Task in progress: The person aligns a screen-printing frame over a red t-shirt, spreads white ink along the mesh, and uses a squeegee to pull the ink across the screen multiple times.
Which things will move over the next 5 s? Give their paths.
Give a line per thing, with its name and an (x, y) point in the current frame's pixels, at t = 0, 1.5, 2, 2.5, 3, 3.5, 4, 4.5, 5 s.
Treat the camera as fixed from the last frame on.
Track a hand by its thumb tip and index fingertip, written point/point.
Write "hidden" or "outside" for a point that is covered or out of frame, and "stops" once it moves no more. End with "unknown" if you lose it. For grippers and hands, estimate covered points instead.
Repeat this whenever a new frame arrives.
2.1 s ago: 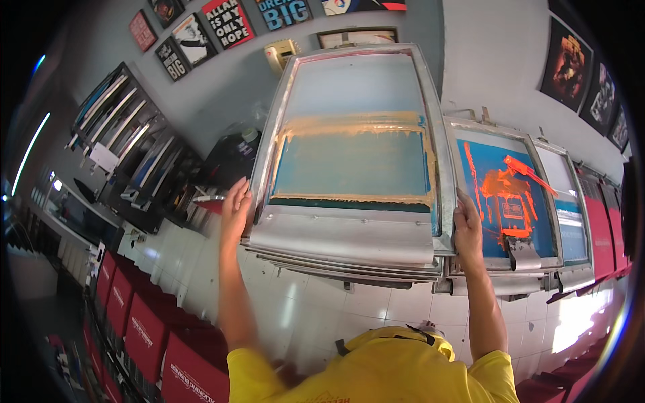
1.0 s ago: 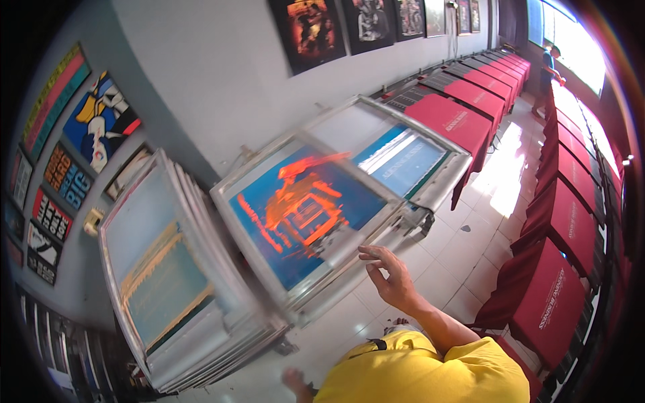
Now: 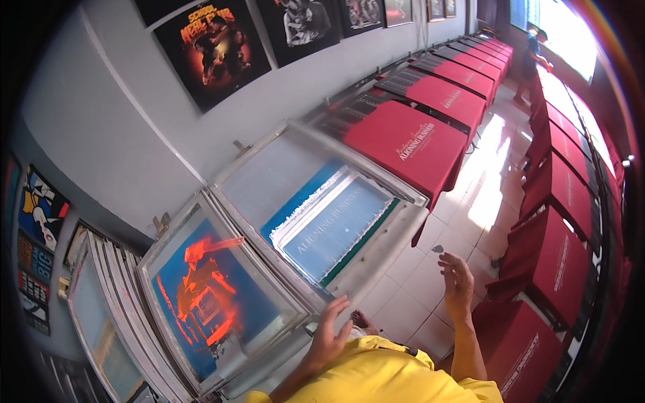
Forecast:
aluminium screen-printing frame with white ink: (310, 207) (308, 206) (312, 200) (302, 179) (204, 313) outside hidden hidden hidden
metal squeegee with green blade: (375, 252) (374, 259) (383, 254) (408, 234) (374, 345) outside outside outside outside
left hand: (350, 323)/(348, 303) (330, 330)/(331, 324) (330, 326)/(334, 317) (362, 326)/(343, 318) outside unknown
right hand: (447, 269)/(445, 256) (395, 179)/(397, 186) (406, 173)/(407, 180) (428, 150)/(422, 136) (363, 169)/(345, 161) (189, 380)/(191, 378) outside outside outside

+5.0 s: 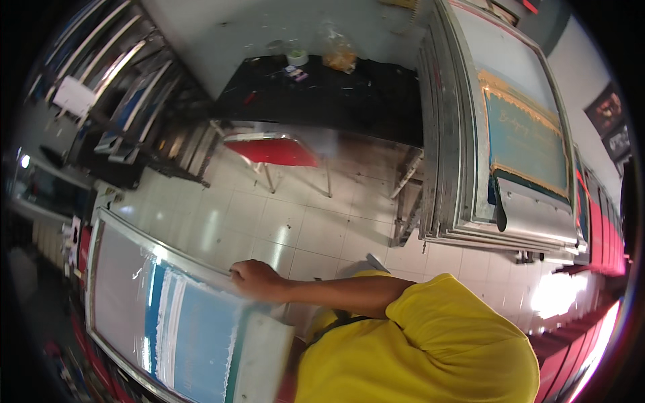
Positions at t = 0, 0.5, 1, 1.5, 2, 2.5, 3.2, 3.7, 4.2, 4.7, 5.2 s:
aluminium screen-printing frame with white ink: (176, 322) (152, 292) (138, 308) (116, 297) (111, 299) (108, 299) (108, 290) (106, 278) stops
metal squeegee with green blade: (258, 361) (200, 315) (170, 280) (134, 257) (114, 250) (112, 251) (105, 236) (106, 228) stops
left hand: (196, 399)/(206, 390) (163, 379)/(173, 371) (167, 364)/(175, 356) (138, 311)/(150, 310) (115, 278)/(125, 277) (108, 271)/(118, 272) (115, 262)/(119, 260) (115, 254)/(119, 251) stops
right hand: (233, 274)/(238, 279) (178, 232)/(183, 236) (137, 230)/(141, 233) (101, 222)/(105, 225) (87, 245)/(90, 246) (85, 254)/(88, 254) (86, 242)/(89, 244) (89, 232)/(91, 232) (92, 231)/(94, 232) stops

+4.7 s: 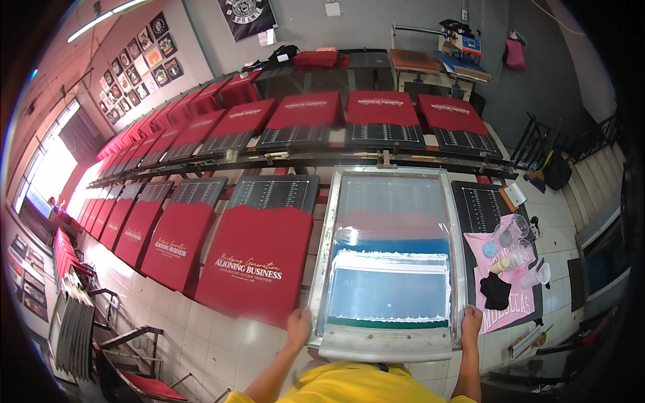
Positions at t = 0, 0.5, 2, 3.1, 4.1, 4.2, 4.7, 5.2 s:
metal squeegee with green blade: (387, 342) (384, 344) (367, 345) stops
left hand: (307, 309)/(309, 315) (305, 311)/(306, 318) outside outside/(333, 398) outside outside/(362, 400) (349, 389)/(355, 384) (344, 380)/(349, 377)
right hand: (467, 308)/(464, 309) (465, 311)/(464, 309) (409, 342)/(408, 330) (230, 212)/(234, 202) (298, 222)/(309, 220) (300, 223)/(311, 221) (299, 225)/(307, 221) (314, 231)/(321, 228)

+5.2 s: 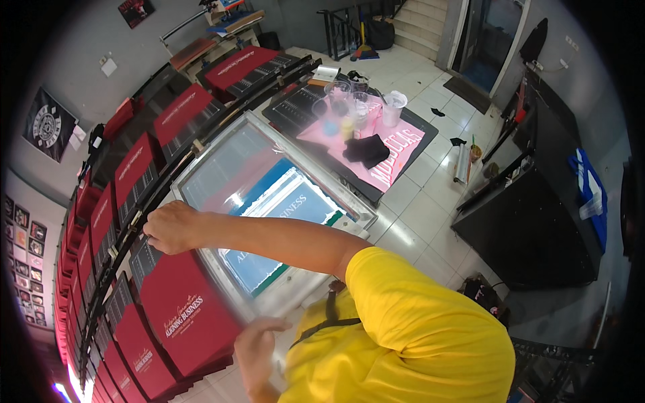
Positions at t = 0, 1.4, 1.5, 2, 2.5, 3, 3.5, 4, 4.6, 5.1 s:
aluminium screen-printing frame with white ink: (270, 205) (259, 210) (259, 208) (257, 208) (249, 212) (249, 212) (250, 210) (246, 209) (247, 211) (250, 212)
metal squeegee with green blade: (294, 284) (315, 270) (315, 270) (314, 272) (298, 270) (271, 245) (259, 221) (252, 214) (247, 208) (264, 233)
left hand: (272, 331)/(281, 324) (246, 311)/(244, 307) (246, 311)/(246, 309) (246, 311)/(244, 309) (311, 314)/(322, 322) (315, 282)/(335, 279) (321, 283)/(340, 284) (317, 284)/(335, 288) (321, 286)/(336, 294) (323, 285)/(335, 294)
right hand: (155, 243)/(161, 237) (357, 191)/(354, 186) (357, 190)/(354, 187) (357, 190)/(355, 186) (336, 260)/(317, 253) (305, 234)/(292, 229) (285, 211)/(279, 210) (284, 208)/(272, 203) (273, 200)/(270, 193) (294, 224)/(289, 218)

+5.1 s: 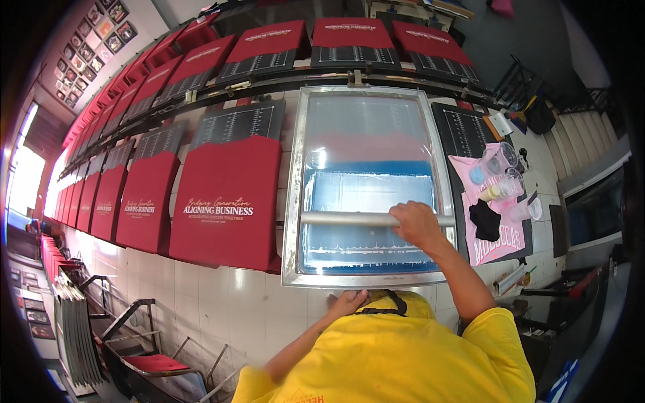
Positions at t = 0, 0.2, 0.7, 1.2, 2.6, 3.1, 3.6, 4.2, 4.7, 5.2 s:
metal squeegee with green blade: (375, 219) (374, 253) (375, 269) (365, 270) (365, 270) (365, 270) (365, 270) (371, 264) stops
left hand: (367, 290)/(365, 302) (366, 290)/(365, 301) (365, 290)/(371, 295) outside (431, 363)/(455, 306) unknown
right hand: (395, 227)/(396, 219) (395, 258)/(394, 252) (385, 292)/(387, 267) (383, 291)/(388, 264) (384, 294)/(388, 268) (384, 289)/(390, 264) (390, 281)/(398, 259) (450, 241)/(450, 236) (451, 241)/(452, 236) (432, 285)/(426, 261)

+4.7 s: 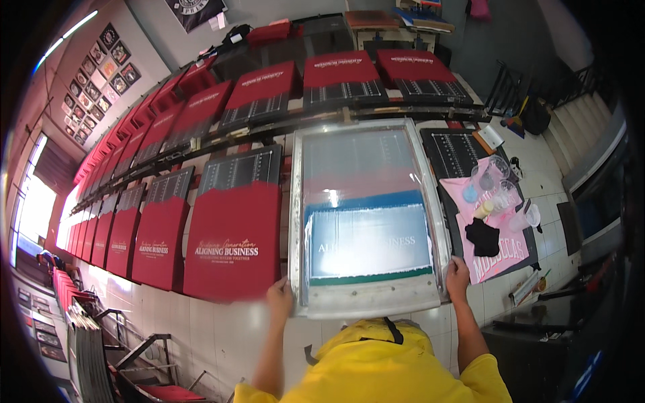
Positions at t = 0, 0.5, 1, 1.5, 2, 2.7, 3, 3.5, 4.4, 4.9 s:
metal squeegee with green blade: (374, 297) (371, 296) (369, 271) (369, 281) (367, 244) (366, 244) (365, 227) (370, 296) (372, 302) (373, 303)
left hand: (287, 282)/(285, 277) (311, 319)/(318, 299) (308, 283)/(316, 271) (310, 291)/(318, 277) (307, 255)/(314, 243) (308, 254)/(316, 243) (305, 236)/(312, 228) (312, 303)/(320, 292) (289, 282)/(289, 281) (285, 279)/(288, 277)
right hand: (451, 263)/(452, 257) (433, 308)/(424, 286) (431, 272)/(431, 265) (427, 278)/(422, 270) (428, 245)/(423, 237) (423, 246)/(421, 238) (424, 227)/(422, 220) (429, 295)/(426, 283) (451, 258)/(451, 256) (459, 259)/(457, 265)

